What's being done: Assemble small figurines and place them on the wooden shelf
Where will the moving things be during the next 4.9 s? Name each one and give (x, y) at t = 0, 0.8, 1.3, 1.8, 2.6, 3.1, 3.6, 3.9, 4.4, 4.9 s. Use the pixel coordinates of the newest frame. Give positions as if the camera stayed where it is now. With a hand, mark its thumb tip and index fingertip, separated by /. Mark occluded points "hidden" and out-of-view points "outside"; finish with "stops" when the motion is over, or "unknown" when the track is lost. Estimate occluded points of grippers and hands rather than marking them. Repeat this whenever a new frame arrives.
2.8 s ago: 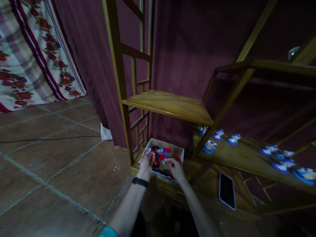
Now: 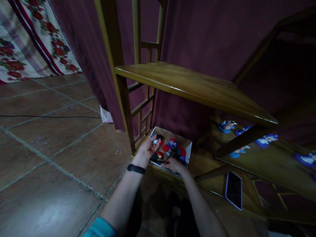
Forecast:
small white and blue figurine: (156, 142) (163, 146) (169, 143) (170, 143) (177, 143) (176, 143) (177, 142) (177, 142) (176, 143) (172, 146)
left hand: (157, 136)/(157, 137) (165, 144)/(163, 142) (170, 143)/(169, 143) (174, 148)/(172, 145) (176, 150)/(172, 141) (173, 148)/(170, 143) (172, 146)/(170, 144) (172, 147)/(170, 144) (172, 148)/(169, 145) (171, 152)/(170, 146)

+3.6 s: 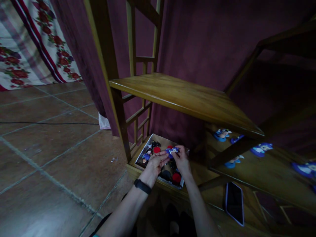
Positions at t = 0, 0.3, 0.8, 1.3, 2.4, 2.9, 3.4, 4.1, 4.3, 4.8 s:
small white and blue figurine: (173, 151) (173, 150) (172, 152) (169, 155) (174, 220) (174, 220) (174, 218) (174, 217) (172, 216) (175, 215)
round purple figurine base: (169, 151) (170, 151) (168, 153) (168, 160) (173, 230) (173, 231) (173, 229) (172, 227) (171, 226) (174, 225)
left hand: (168, 155)/(167, 153) (169, 155)/(166, 153) (169, 157)/(166, 154) (168, 162)/(166, 155) (172, 223)/(170, 221) (171, 222)/(169, 221) (172, 221)/(170, 217) (172, 219)/(170, 217) (171, 219)/(170, 217) (175, 226)/(173, 219)
right hand: (173, 153)/(175, 148) (173, 154)/(174, 149) (172, 155)/(173, 150) (171, 159)/(171, 149) (179, 235)/(177, 226) (179, 234)/(178, 225) (180, 232)/(178, 223) (178, 228)/(178, 223) (178, 230)/(177, 223) (179, 223)/(178, 218)

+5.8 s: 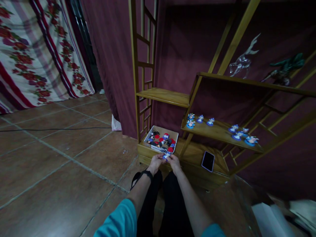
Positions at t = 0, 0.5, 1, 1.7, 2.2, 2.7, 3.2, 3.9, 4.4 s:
left hand: (168, 161)/(166, 155) (167, 159)/(165, 154) (167, 158)/(164, 153) (167, 159)/(165, 154) (165, 156)/(165, 155) stops

